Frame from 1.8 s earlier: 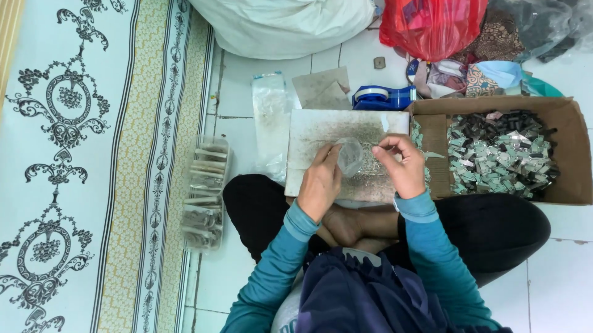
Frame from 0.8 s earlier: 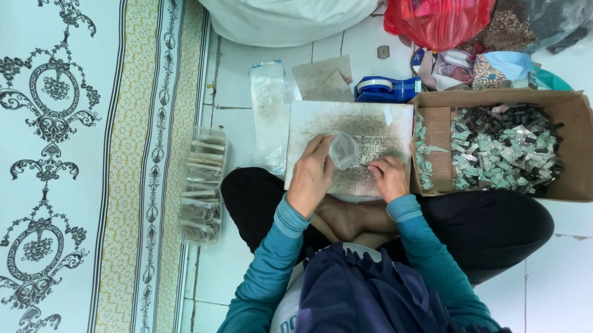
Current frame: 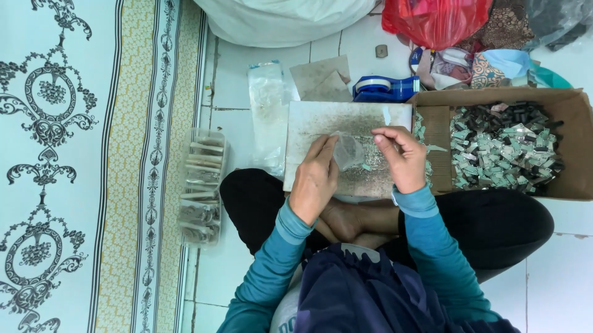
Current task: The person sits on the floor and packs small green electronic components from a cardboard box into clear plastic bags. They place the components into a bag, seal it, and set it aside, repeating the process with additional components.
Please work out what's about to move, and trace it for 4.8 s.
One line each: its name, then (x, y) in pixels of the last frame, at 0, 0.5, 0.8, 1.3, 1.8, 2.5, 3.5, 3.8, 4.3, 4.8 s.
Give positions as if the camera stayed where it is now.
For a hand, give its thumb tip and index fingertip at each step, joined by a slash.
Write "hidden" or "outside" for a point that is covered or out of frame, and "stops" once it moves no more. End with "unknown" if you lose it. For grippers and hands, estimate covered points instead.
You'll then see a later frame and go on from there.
clear plastic bag: (347, 152) (339, 147) (338, 148) (340, 149) (335, 145) (335, 147) (337, 147) (335, 139) (326, 138) (333, 126)
left hand: (333, 156)/(336, 133) (320, 157)/(325, 129) (322, 153)/(326, 132) (325, 153)/(328, 129) (318, 152)/(321, 124) (320, 152)/(321, 127) (323, 154)/(326, 130) (316, 146)/(322, 121) (301, 133)/(298, 107) (254, 151)/(256, 134)
right hand: (374, 136)/(372, 130) (367, 165)/(370, 162) (364, 172)/(365, 163) (366, 155)/(369, 149) (356, 145)/(356, 140) (362, 151)/(361, 145) (362, 166)/(366, 163) (350, 138)/(349, 131) (325, 137)/(325, 128) (331, 118)/(332, 112)

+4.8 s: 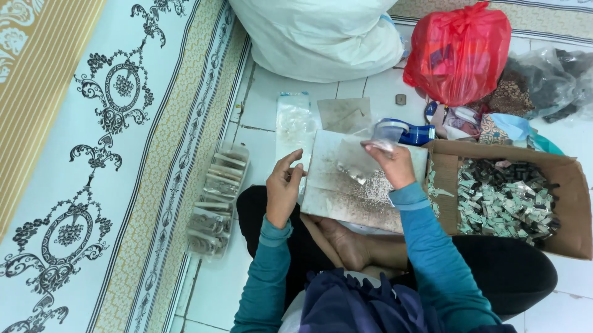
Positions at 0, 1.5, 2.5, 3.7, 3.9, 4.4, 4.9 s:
clear plastic bag: (365, 155) (359, 189) (358, 173) (361, 197) (360, 202) (360, 189) (356, 184)
left hand: (297, 166)/(300, 151) (373, 203)/(377, 191) (322, 171)/(328, 161) (379, 209)/(387, 187) (377, 209)/(385, 186) (355, 189)/(362, 184) (344, 192)/(345, 178)
right hand: (365, 148)/(366, 143) (363, 230)/(359, 223) (381, 166)/(376, 160) (364, 247)/(355, 236) (364, 249)/(357, 240) (375, 218)/(369, 211) (364, 177)/(366, 176)

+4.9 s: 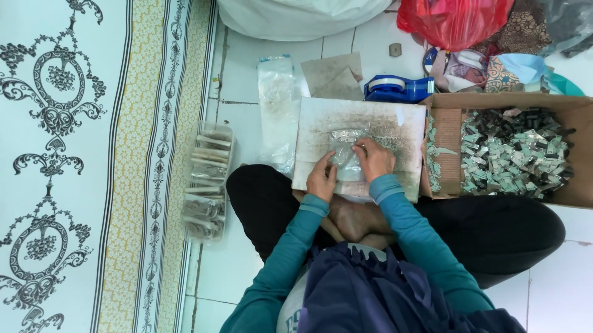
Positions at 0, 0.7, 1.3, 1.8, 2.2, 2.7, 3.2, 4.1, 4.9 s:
clear plastic bag: (347, 155) (349, 159) (352, 156) (351, 145) (351, 143) (352, 142) (352, 141) stops
left hand: (334, 165)/(333, 150) (354, 182)/(345, 155) (347, 172)/(348, 166) (342, 149)/(338, 148) (345, 148)/(349, 147) (352, 161)/(349, 147) (346, 155)/(344, 152) (345, 151)/(349, 145) (341, 144)/(348, 139)
right hand: (356, 146)/(358, 144) (351, 147)/(363, 143) (356, 164)/(358, 155) (368, 150)/(371, 143) (365, 148)/(364, 145) (358, 160)/(363, 145) (368, 149)/(365, 145) (367, 145)/(365, 142) (362, 136)/(368, 138)

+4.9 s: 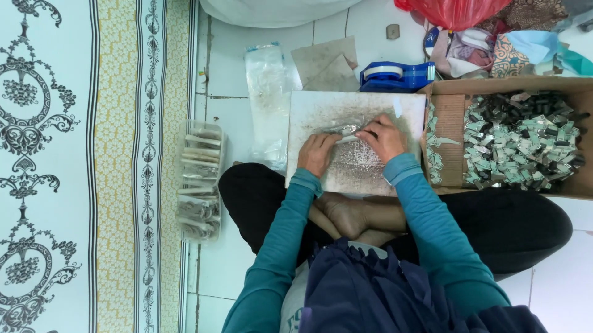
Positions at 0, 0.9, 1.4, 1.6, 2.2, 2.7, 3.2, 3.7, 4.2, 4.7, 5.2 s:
clear plastic bag: (344, 133) (347, 130) (345, 127) (345, 127) (346, 126) (346, 127) (346, 128) (341, 131) (338, 131) (341, 130) (326, 144)
strip of clear tape: hidden hidden hidden hidden (429, 67) (438, 64) (453, 47) (350, 120) (339, 128) hidden hidden
left hand: (334, 142)/(340, 137) (328, 135)/(342, 132) (328, 134)/(342, 132) (327, 134)/(342, 132) (328, 134)/(342, 133) (329, 134)/(342, 133) (328, 134)/(341, 134) (330, 135)/(336, 136) (330, 137)/(332, 141) (330, 141)/(329, 144) (321, 139)/(318, 141)
right hand: (357, 131)/(364, 132) (359, 126)/(367, 125) (423, 58)/(424, 57) (420, 67)/(422, 65) (425, 68)/(427, 57) (447, 68)/(450, 57) (451, 52)/(462, 36) (358, 129)/(347, 117) (354, 128)/(342, 119) (350, 132)/(356, 96) (325, 150)/(328, 137)

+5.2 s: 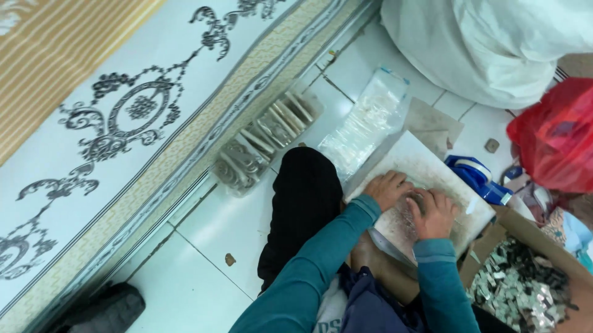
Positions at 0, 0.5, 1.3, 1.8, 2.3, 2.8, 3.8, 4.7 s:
clear plastic bag: (410, 194) (308, 138) (284, 118) stops
grayish wiping tissue: (432, 129) (432, 129) (432, 129) (429, 127) (430, 115) (397, 196) (453, 226) (434, 232)
left hand: (411, 188)/(406, 187) (284, 129)/(284, 119) (297, 129)/(295, 117) (370, 153)/(377, 148) (380, 165)/(390, 158) (389, 163)/(407, 164) (468, 212)/(459, 213) (465, 221)/(459, 222)
right hand: (408, 198)/(417, 190) (319, 142)/(320, 138) (396, 132)/(393, 127) (423, 145)/(427, 128) (440, 122)/(441, 120) (435, 196)/(430, 169) (524, 248)/(485, 211) (449, 237)/(418, 249)

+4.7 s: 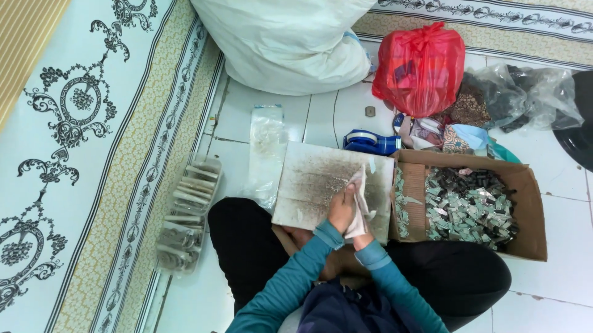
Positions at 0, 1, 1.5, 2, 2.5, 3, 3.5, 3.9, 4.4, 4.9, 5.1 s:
grayish wiping tissue: (359, 203) (344, 187) (349, 161) (334, 133) (325, 131) stops
pinch of small green components: hidden hidden hidden hidden hidden hidden (424, 199) (415, 194) (369, 190) (359, 190) (359, 190)
left hand: (352, 183)/(360, 185) (336, 187)/(357, 183) (304, 188)/(337, 185) (284, 196)/(307, 192) (326, 208)/(336, 209) (378, 198)/(382, 198) (412, 191)/(413, 187) (410, 198)/(420, 188) (359, 193)/(367, 184) (412, 202)/(423, 194) (408, 200)/(418, 189)
right hand: (356, 202)/(345, 225) (348, 175)/(341, 183) (347, 147)/(344, 160) (344, 118)/(353, 108) (405, 155)/(406, 147) (424, 191)/(422, 188) (406, 202)/(406, 200) (414, 198)/(417, 196) (381, 196)/(378, 186) (409, 192)/(411, 177) (393, 201)/(390, 188)

